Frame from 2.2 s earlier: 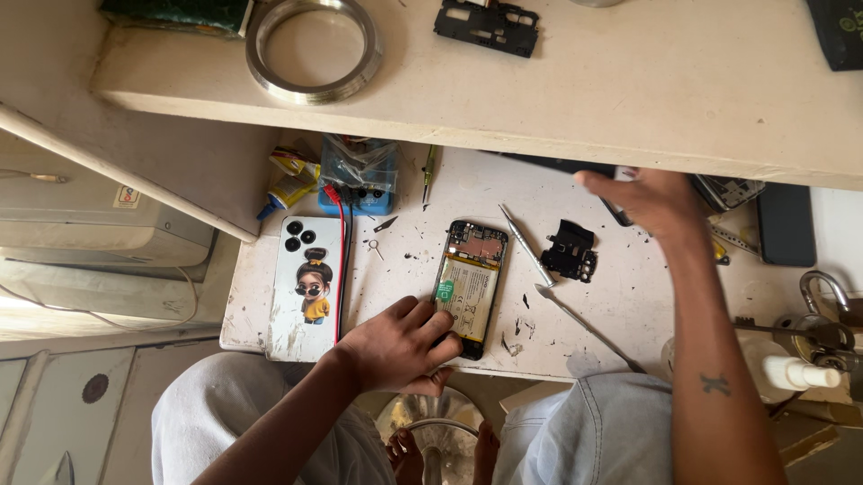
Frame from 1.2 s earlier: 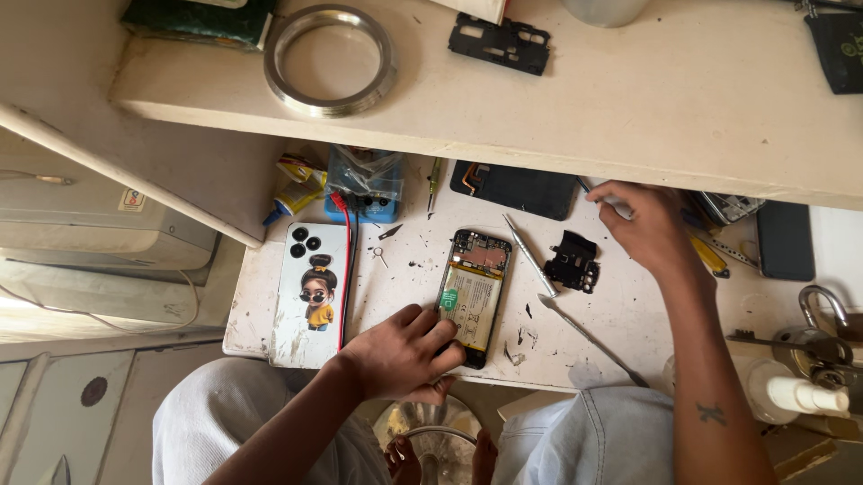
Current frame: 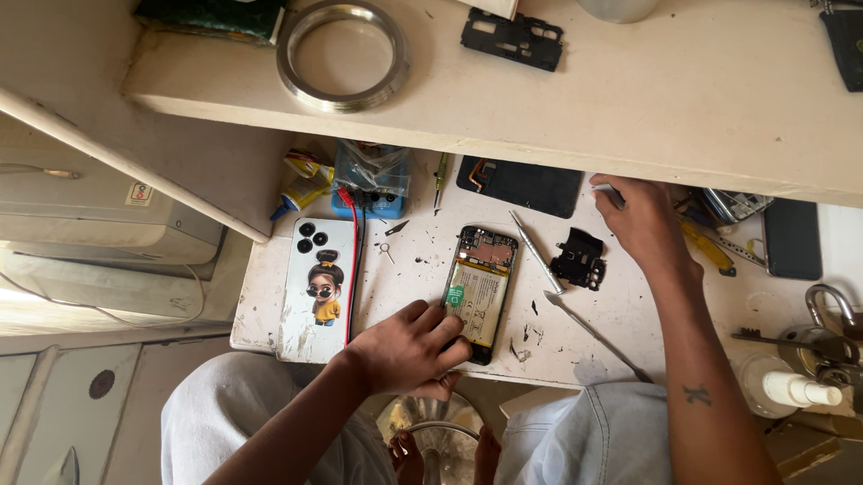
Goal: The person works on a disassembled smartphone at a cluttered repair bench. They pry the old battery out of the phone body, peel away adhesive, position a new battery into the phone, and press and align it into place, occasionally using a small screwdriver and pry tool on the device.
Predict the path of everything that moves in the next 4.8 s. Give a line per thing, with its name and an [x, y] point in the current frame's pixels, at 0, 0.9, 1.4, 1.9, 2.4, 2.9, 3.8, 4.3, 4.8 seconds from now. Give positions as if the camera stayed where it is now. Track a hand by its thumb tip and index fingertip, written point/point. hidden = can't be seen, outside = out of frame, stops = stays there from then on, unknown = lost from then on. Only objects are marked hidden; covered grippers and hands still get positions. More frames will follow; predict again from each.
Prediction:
right hand: [596, 195]/[597, 180] [509, 266]/[514, 260] [495, 263]/[497, 257] [501, 260]/[497, 252] [498, 256]/[502, 251] [494, 253]/[502, 247] [502, 249]/[504, 247] [501, 252]/[503, 248] [497, 254]/[502, 247]

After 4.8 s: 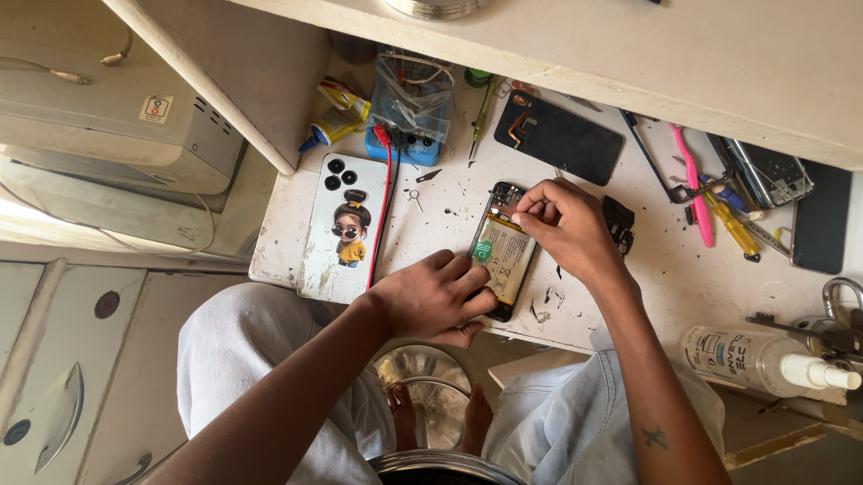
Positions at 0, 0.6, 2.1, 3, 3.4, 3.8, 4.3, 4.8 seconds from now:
right hand: [517, 218]/[523, 212] [515, 224]/[524, 219] [528, 229]/[535, 223] [521, 235]/[533, 224] [522, 231]/[533, 222] [523, 231]/[536, 221] [529, 222]/[538, 203] [526, 225]/[514, 179]

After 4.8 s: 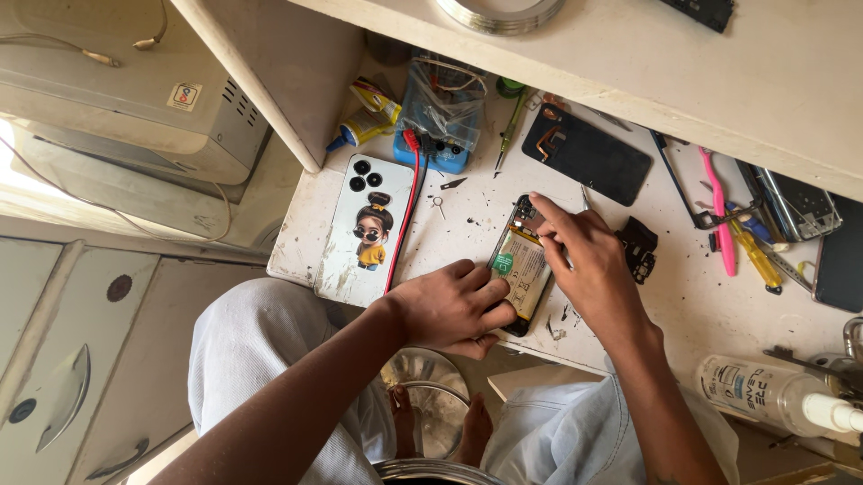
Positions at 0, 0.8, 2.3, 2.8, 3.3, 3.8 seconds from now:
right hand: [545, 239]/[537, 193] [539, 241]/[551, 234] [541, 242]/[553, 232] [546, 245]/[545, 234] [539, 273]/[538, 238] [535, 291]/[538, 242]

